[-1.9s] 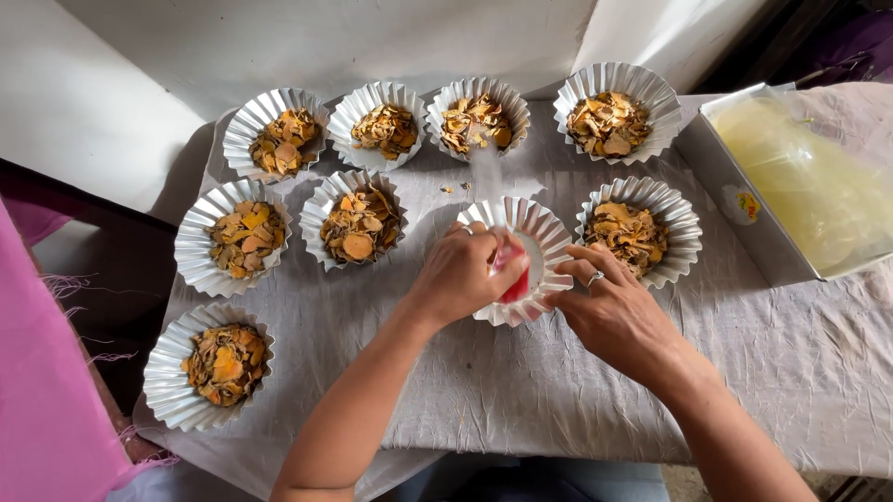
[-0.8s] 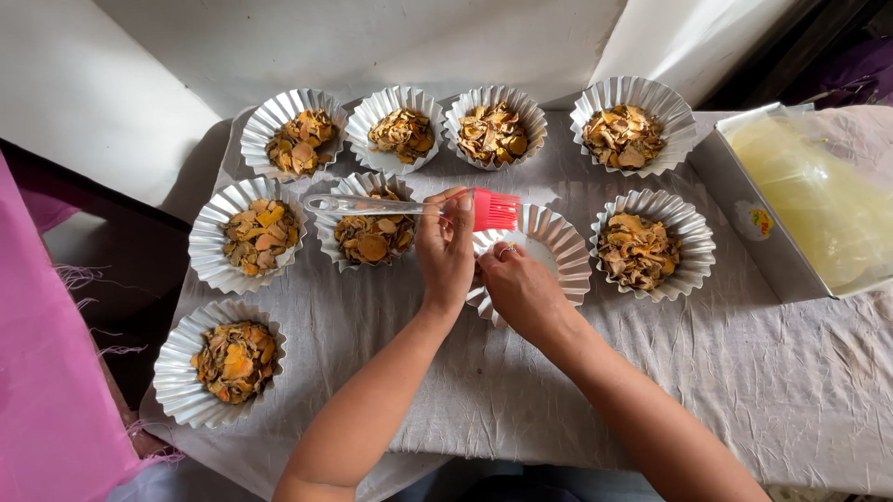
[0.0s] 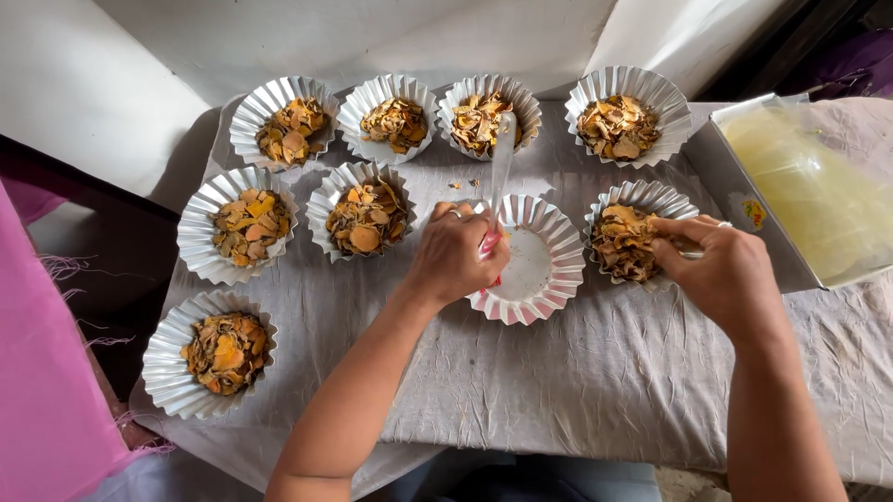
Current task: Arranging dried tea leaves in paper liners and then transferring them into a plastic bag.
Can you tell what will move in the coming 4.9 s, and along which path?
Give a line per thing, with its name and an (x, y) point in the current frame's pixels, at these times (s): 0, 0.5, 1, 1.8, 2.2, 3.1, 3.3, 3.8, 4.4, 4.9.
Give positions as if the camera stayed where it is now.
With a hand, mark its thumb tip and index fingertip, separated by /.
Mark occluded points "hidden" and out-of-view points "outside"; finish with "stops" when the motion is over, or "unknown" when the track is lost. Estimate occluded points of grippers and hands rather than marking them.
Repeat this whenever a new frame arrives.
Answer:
red silicone brush with clear handle: (495, 199) (477, 199) (437, 187) (403, 198) (388, 191) (412, 190) (404, 192) (399, 192) (386, 194) (385, 194)
left hand: (502, 241)/(493, 240) (503, 220)/(495, 220) (491, 209)/(491, 206) (451, 189)/(444, 181) (434, 184)/(433, 177) (467, 194)/(470, 194) (448, 191)/(448, 181) (449, 191)/(444, 182) (440, 193)/(443, 187) (437, 190)/(439, 180)
right hand: (656, 248)/(657, 222) (640, 242)/(638, 223) (546, 257)/(544, 236) (470, 253)/(474, 249) (496, 248)/(497, 236) (567, 245)/(571, 228) (482, 263)/(496, 240) (468, 251)/(480, 255) (642, 219)/(641, 210) (503, 339)/(505, 292)

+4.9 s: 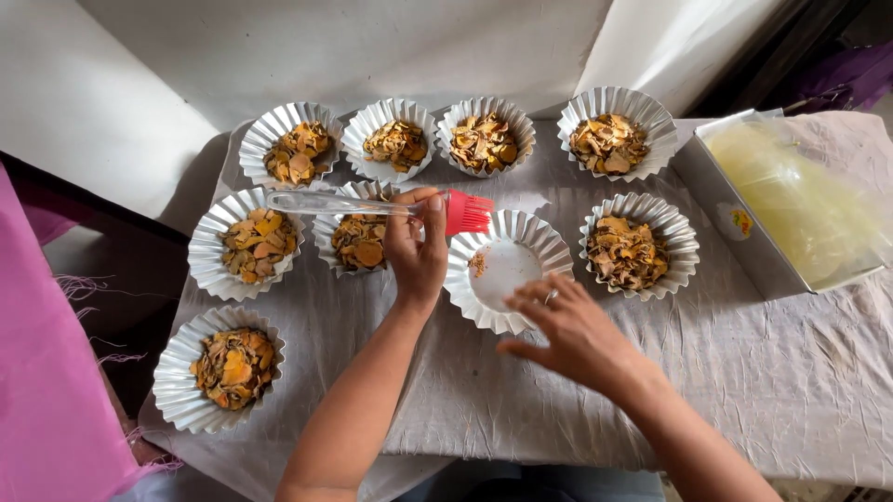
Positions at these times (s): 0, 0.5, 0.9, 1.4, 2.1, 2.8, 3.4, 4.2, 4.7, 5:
red silicone brush with clear handle: (385, 209) (386, 210) (354, 199) (351, 163) (381, 189) stops
large fluted silver liner: (508, 271) (683, 391) (828, 364) (830, 374) (833, 366) stops
small fluted silver liner: (639, 245) (639, 245) (639, 245) (639, 245) (515, 243) (498, 228) stops
clear plastic bag: hidden hidden hidden hidden hidden (804, 154) (783, 180) (880, 151) (655, 270) (620, 259)
bunch of dried orange-brown tea slices: (627, 252) (627, 252) (627, 252) (627, 252) (511, 249) (503, 233) stops
left hand: (435, 205)/(436, 196) (438, 207)/(438, 198) (402, 195)/(409, 195) (351, 202)/(328, 163) (517, 314)/(502, 250) (481, 284)/(476, 242) (480, 284)/(474, 245) (478, 284)/(473, 245) (620, 343)/(619, 227) (592, 262)/(603, 188)
right hand: (501, 347)/(503, 302) (698, 484)/(684, 446) (818, 439)/(811, 404) (734, 399)/(742, 359) (545, 293)/(559, 242) (851, 182)/(861, 187) (801, 227)/(824, 233) outside (686, 285)/(677, 278) (555, 301)/(614, 200)

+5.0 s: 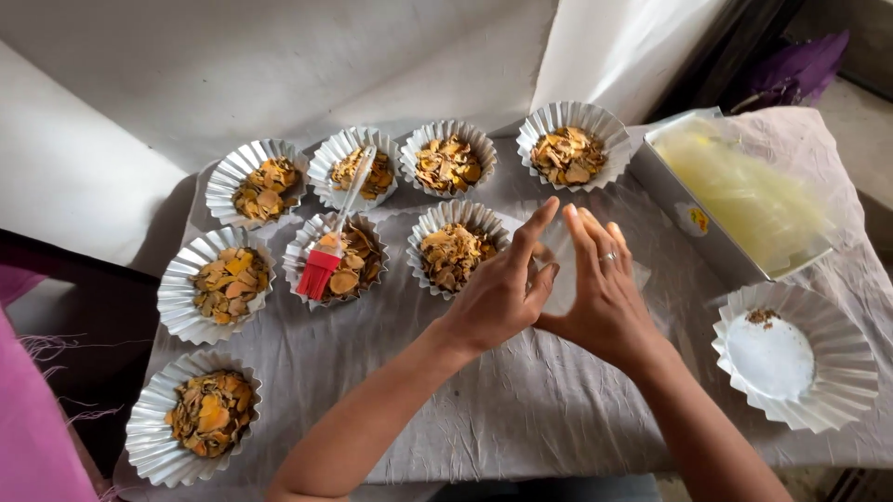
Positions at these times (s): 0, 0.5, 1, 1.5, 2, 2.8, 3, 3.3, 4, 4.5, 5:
small fluted silver liner: (459, 248) (459, 248) (459, 248) (470, 265) (480, 278) (477, 286) (477, 286) (477, 286) (480, 286) (481, 276) (472, 274)
clear plastic bag: (579, 268) (574, 275) (574, 248) (554, 246) (559, 251) (547, 264) (550, 263) (544, 263) (561, 252) (553, 259) (550, 261)
bunch of dried orange-brown tea slices: (456, 257) (456, 257) (456, 257) (471, 267) (489, 280) (483, 275) (492, 272) (497, 251) (490, 293) (491, 285) (481, 278)
left hand: (552, 273)/(553, 202) (554, 299)/(538, 300) (501, 240)/(504, 225) (498, 334)/(490, 314) (494, 302)/(490, 262) (496, 270)/(495, 246) (501, 276)/(495, 243) (524, 249)/(504, 231) (472, 326)/(485, 271) (481, 308)/(481, 263) (472, 278)/(477, 268)
right hand: (524, 313)/(567, 211) (520, 302)/(566, 221) (539, 274)/(579, 209) (526, 278)/(544, 210) (538, 290)/(549, 215) (519, 314)/(529, 234) (517, 315)/(527, 230) (519, 310)/(534, 224) (543, 296)/(559, 209) (535, 302)/(545, 224) (539, 306)/(546, 227)

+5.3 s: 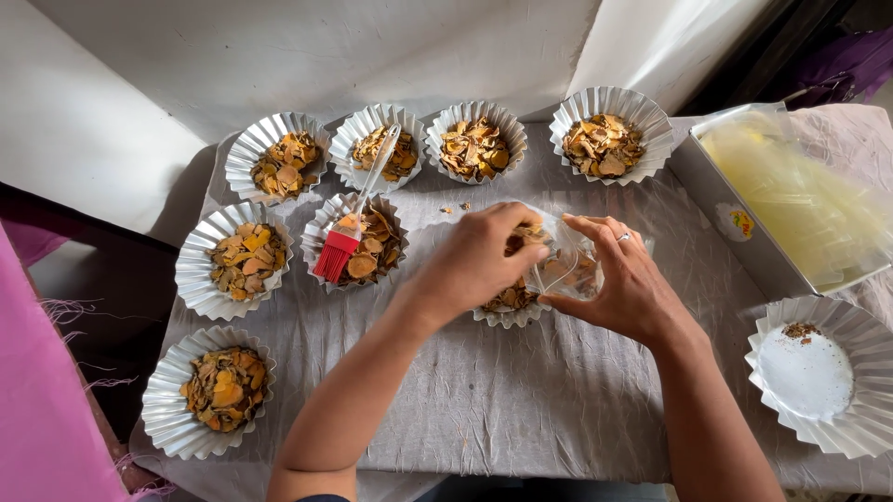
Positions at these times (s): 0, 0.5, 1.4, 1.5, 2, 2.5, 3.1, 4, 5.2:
clear plastic bag: (572, 264) (600, 241) (585, 252) (583, 252) (576, 265) (574, 264) (572, 270) (580, 247) (571, 258)
bunch of dried orange-brown tea slices: (522, 257) (520, 275) (508, 270) (507, 271) (524, 261) (551, 251) (557, 268) (512, 278) (512, 259)
left hand: (541, 249)/(534, 237) (505, 256)/(515, 238) (503, 262)/(516, 241) (505, 256)/(513, 240) (520, 250)/(520, 240) (521, 270)/(563, 221) (539, 264)/(548, 258) (478, 298)/(497, 261) (497, 268)/(507, 241)
right hand: (550, 308)/(570, 225) (570, 282)/(603, 194) (569, 295)/(586, 216) (566, 296)/(583, 217) (552, 305)/(570, 221) (548, 305)/(571, 222) (543, 318)/(561, 228) (560, 293)/(584, 198) (552, 302)/(566, 215)

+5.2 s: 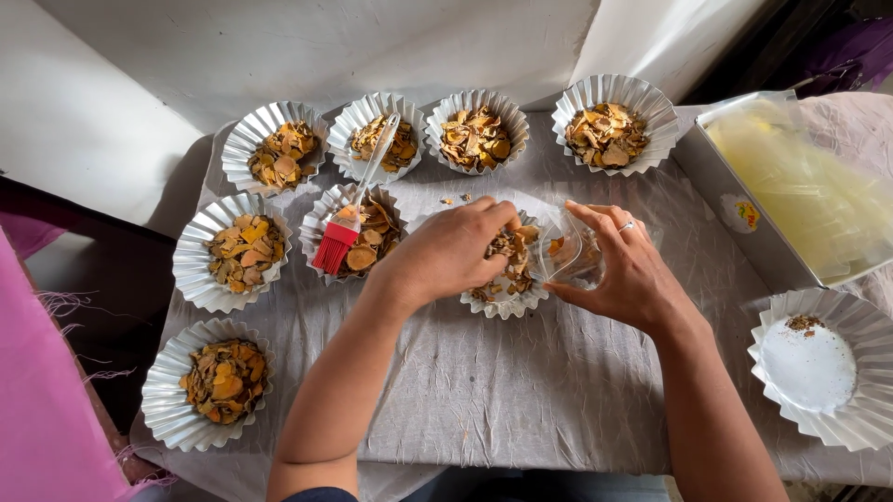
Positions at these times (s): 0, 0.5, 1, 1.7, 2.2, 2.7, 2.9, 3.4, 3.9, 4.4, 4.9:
bunch of dried orange-brown tea slices: (513, 251) (544, 233) (566, 242) (572, 236) (561, 240) (557, 242) (553, 242) (564, 237) (572, 230) (568, 232) (561, 236)
left hand: (498, 260)/(509, 233) (560, 233)/(546, 210) (561, 255)/(564, 248) (483, 273)/(494, 275) (492, 278)/(500, 256) (489, 261)/(504, 247) (522, 239)/(532, 219) (550, 236)/(571, 226) (487, 275)/(489, 282) (483, 271)/(505, 240) (501, 268)/(512, 262)
right hand: (553, 295)/(569, 206) (546, 296)/(570, 201) (549, 291)/(573, 198) (565, 284)/(592, 189) (560, 291)/(579, 198) (559, 292)/(577, 202) (553, 291)/(573, 203) (553, 290)/(579, 197) (563, 280)/(593, 193) (561, 284)/(587, 194) (559, 285)/(582, 196)

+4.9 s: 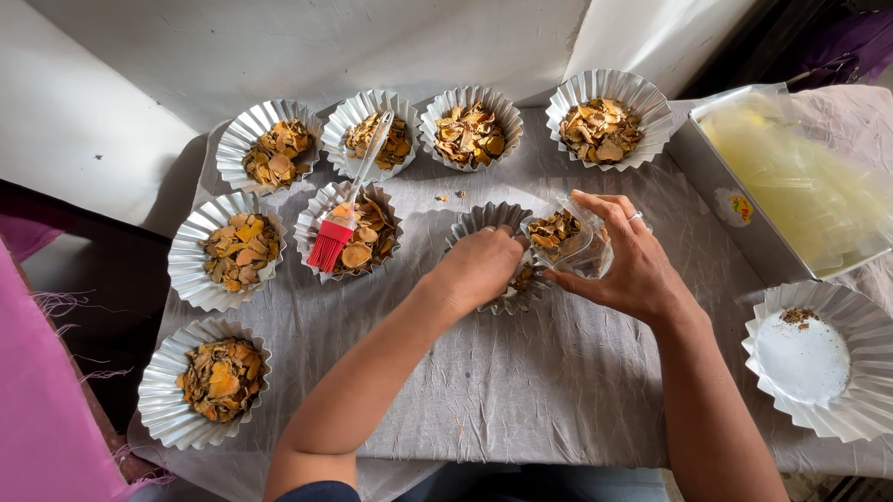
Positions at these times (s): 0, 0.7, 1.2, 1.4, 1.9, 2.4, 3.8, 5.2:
bunch of dried orange-brown tea slices: (554, 231) (554, 238) (577, 228) (571, 230) (564, 234) (557, 236) (550, 244) (546, 237)
left hand: (496, 264)/(508, 259) (552, 219)/(567, 196) (478, 252)/(497, 247) (490, 255)/(490, 263) (480, 270)/(482, 266) (471, 269)/(489, 243) (542, 229)/(554, 216) (486, 262)/(494, 251)
right hand: (553, 281)/(575, 191) (538, 288)/(562, 203) (561, 280)/(591, 189) (557, 283)/(588, 192) (556, 286)/(579, 194) (552, 291)/(571, 201) (539, 293)/(557, 208) (545, 286)/(563, 200)

